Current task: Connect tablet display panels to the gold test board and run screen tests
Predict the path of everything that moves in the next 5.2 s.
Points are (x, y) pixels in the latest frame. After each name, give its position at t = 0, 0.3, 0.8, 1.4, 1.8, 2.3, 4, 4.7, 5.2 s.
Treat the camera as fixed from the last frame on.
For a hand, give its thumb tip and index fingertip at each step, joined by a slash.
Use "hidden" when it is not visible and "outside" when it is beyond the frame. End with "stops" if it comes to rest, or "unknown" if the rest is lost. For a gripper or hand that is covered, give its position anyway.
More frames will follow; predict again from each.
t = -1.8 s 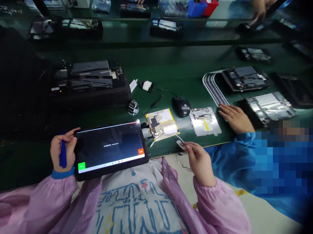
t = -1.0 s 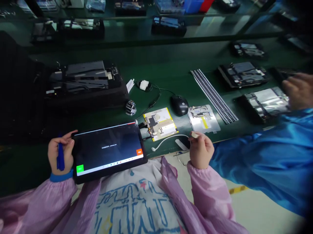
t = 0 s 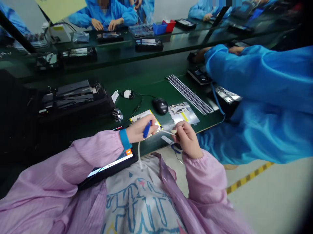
blue pen: (148, 128) (138, 121) (144, 122) (147, 117) (148, 119) (140, 122) (132, 137) (133, 155) (129, 159)
white cable: (159, 131) (171, 127) (162, 134) (162, 125) (159, 123) (157, 130) (153, 140) (152, 142) (151, 143)
left hand: (159, 128)/(155, 127) (150, 118)/(143, 117) (143, 121)/(145, 123) (146, 113)/(147, 114) (144, 117)/(147, 116) (138, 120)/(140, 120) (141, 136)/(134, 133) (140, 162)/(135, 158) (134, 159)/(131, 153)
right hand: (178, 125)/(175, 130) (200, 127)/(197, 133) (183, 137)/(181, 137) (172, 141)/(170, 140) (169, 143)/(168, 143) (170, 139)/(171, 142) (164, 144)/(165, 141) unknown

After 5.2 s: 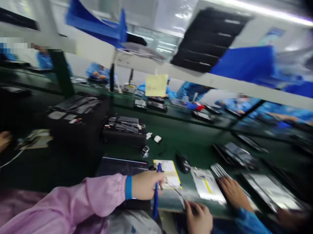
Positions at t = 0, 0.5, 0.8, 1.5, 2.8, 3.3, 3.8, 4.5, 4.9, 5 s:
tablet display panel: (122, 170) (122, 170) (122, 170) (127, 180) (122, 176) (122, 175) (122, 176) stops
blue pen: (157, 192) (157, 167) (158, 171) (101, 163) (91, 156) (92, 156) (93, 157) (93, 160) stops
white cable: (175, 190) (180, 184) (177, 181) (175, 219) (187, 191) (187, 189) (184, 188) (181, 188) stops
left hand: (162, 194)/(161, 187) (159, 167)/(160, 168) (167, 169)/(163, 169) (107, 161)/(102, 160) (106, 155)/(100, 155) (107, 154)/(101, 154) (107, 155)/(101, 155) (106, 156)/(100, 157) unknown
right hand: (187, 200)/(187, 206) (190, 196)/(187, 198) (186, 193)/(185, 191) (161, 177)/(166, 187) (160, 174)/(159, 179) (159, 177)/(158, 182) (156, 177)/(155, 185) (154, 177)/(154, 183) stops

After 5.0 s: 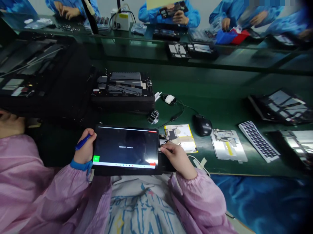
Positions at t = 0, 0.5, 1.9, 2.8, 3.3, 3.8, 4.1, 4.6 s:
blue pen: (83, 142) (81, 144) hidden (76, 142) stops
white cable: (194, 158) (198, 165) (187, 185) (189, 185) (190, 182) (186, 140) (179, 142) (167, 143)
right hand: (160, 147)/(160, 152) (162, 153)/(161, 149) (160, 150)/(159, 151) (158, 154)/(158, 152) (169, 149)/(165, 141) (186, 118)/(188, 109) (180, 121)/(178, 112) (154, 128)/(152, 131)

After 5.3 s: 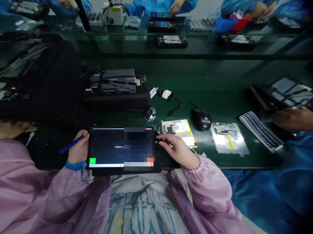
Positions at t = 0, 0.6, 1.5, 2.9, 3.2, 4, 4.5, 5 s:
tablet display panel: (122, 148) (121, 147) (125, 150) (124, 152) (121, 156) (121, 153) (117, 153) (117, 150)
blue pen: (71, 144) (73, 143) (75, 146) (78, 153) (76, 153) (75, 153) (69, 153) (66, 151)
left hand: (91, 135)/(85, 137) (95, 134)/(86, 135) (92, 137)/(85, 139) (91, 149)/(86, 146) (91, 146)/(86, 146) (91, 143)/(85, 146) (87, 143)/(82, 144) (85, 139)/(81, 141)
right hand: (161, 141)/(157, 138) (159, 147)/(159, 147) (157, 150)/(155, 149) (93, 195)/(93, 166) (130, 177)/(134, 160) (138, 172)/(130, 166) (138, 172)/(149, 156) (137, 168)/(151, 150)

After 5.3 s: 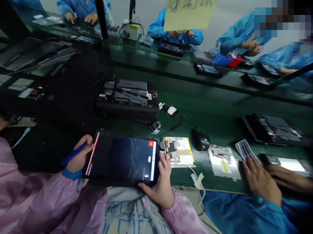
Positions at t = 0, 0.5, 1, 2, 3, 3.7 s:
right hand: (140, 180)/(158, 161) (140, 180)/(158, 159) (140, 181)/(158, 159) (154, 179)/(165, 159) (174, 148)/(177, 137) (172, 152)/(169, 149)

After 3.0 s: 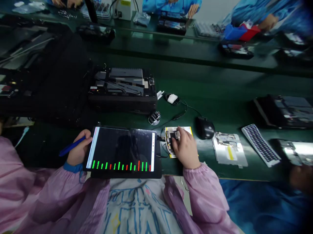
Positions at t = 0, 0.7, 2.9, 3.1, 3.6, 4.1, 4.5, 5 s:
tablet display panel: (121, 150) (124, 152) (123, 162) (126, 158) (129, 159) (127, 161) (131, 155) (128, 155)
blue pen: (72, 146) (72, 146) hidden (71, 178) (76, 189) (79, 183) (100, 179) (112, 182)
right hand: (173, 138)/(177, 127) (172, 142)/(168, 140) (168, 160)/(158, 155) (167, 164)/(157, 159) (167, 168)/(156, 154) (144, 162)/(147, 147) (144, 166)/(138, 153) (142, 177)/(136, 177)

